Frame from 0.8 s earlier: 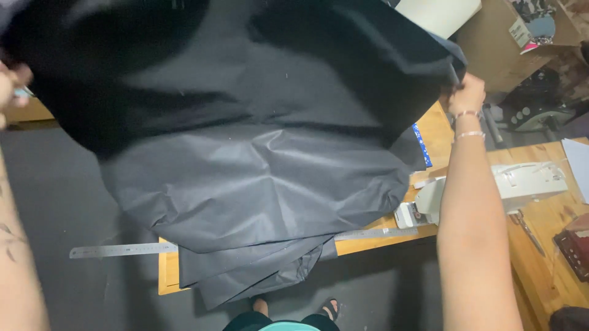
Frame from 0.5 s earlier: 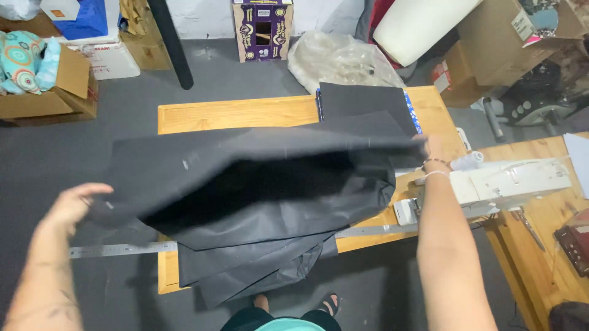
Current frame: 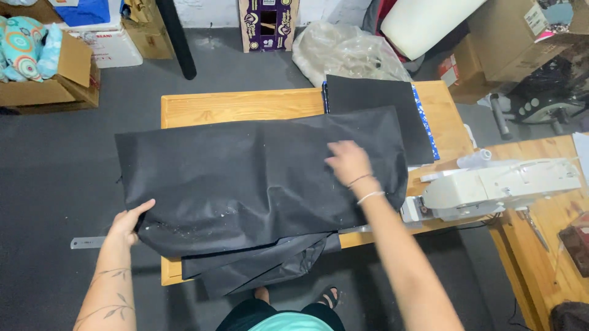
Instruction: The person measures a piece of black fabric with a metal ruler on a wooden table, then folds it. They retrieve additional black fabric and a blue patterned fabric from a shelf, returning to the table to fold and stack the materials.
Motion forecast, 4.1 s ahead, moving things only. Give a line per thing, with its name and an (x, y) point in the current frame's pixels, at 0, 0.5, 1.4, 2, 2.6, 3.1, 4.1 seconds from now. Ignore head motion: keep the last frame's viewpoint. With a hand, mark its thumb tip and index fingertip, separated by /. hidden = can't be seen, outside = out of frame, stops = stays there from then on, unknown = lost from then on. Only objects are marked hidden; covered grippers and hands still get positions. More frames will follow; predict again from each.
large black fabric sheet: (262, 179) (264, 173) (289, 143) (229, 149) stops
crumpled black fabric with white specks: (262, 267) (262, 267) (262, 267) (288, 224) (334, 264) (393, 320) (328, 321)
left hand: (156, 200)/(139, 206) (214, 145)/(201, 119) (241, 125)/(229, 107) (224, 178)/(224, 168) (213, 183)/(211, 185) (342, 279)/(320, 240) (228, 267)/(221, 248)
right hand: (330, 159)/(330, 147) (247, 219)/(238, 198) (332, 238)/(327, 235) (327, 213)/(348, 214) (366, 219)/(368, 213) (340, 267)/(323, 254) (332, 251)/(338, 238)

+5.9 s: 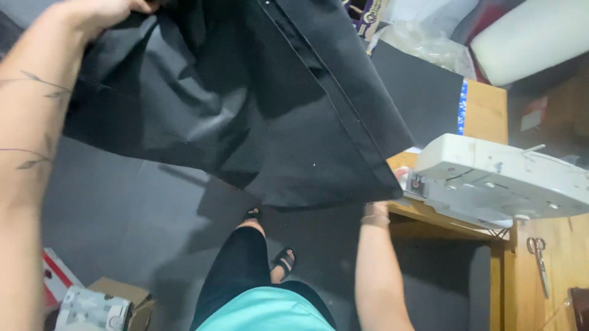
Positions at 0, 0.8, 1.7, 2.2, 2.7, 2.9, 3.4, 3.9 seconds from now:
crumpled black fabric with white specks: (248, 106) (254, 65) (292, 71) (308, 52) (455, 23) (431, 65) (428, 49) (428, 49)
black fabric piece with red edge: hidden hidden (330, 87) (330, 87) (330, 87) (330, 87) (321, 80) (341, 6)
right hand: (415, 166)/(392, 156) (320, 121)/(324, 103) (330, 162)/(344, 164) (344, 156)/(360, 160) (418, 96)/(428, 118) (395, 119)/(408, 146) (334, 134)/(347, 142) (376, 112)/(390, 103)

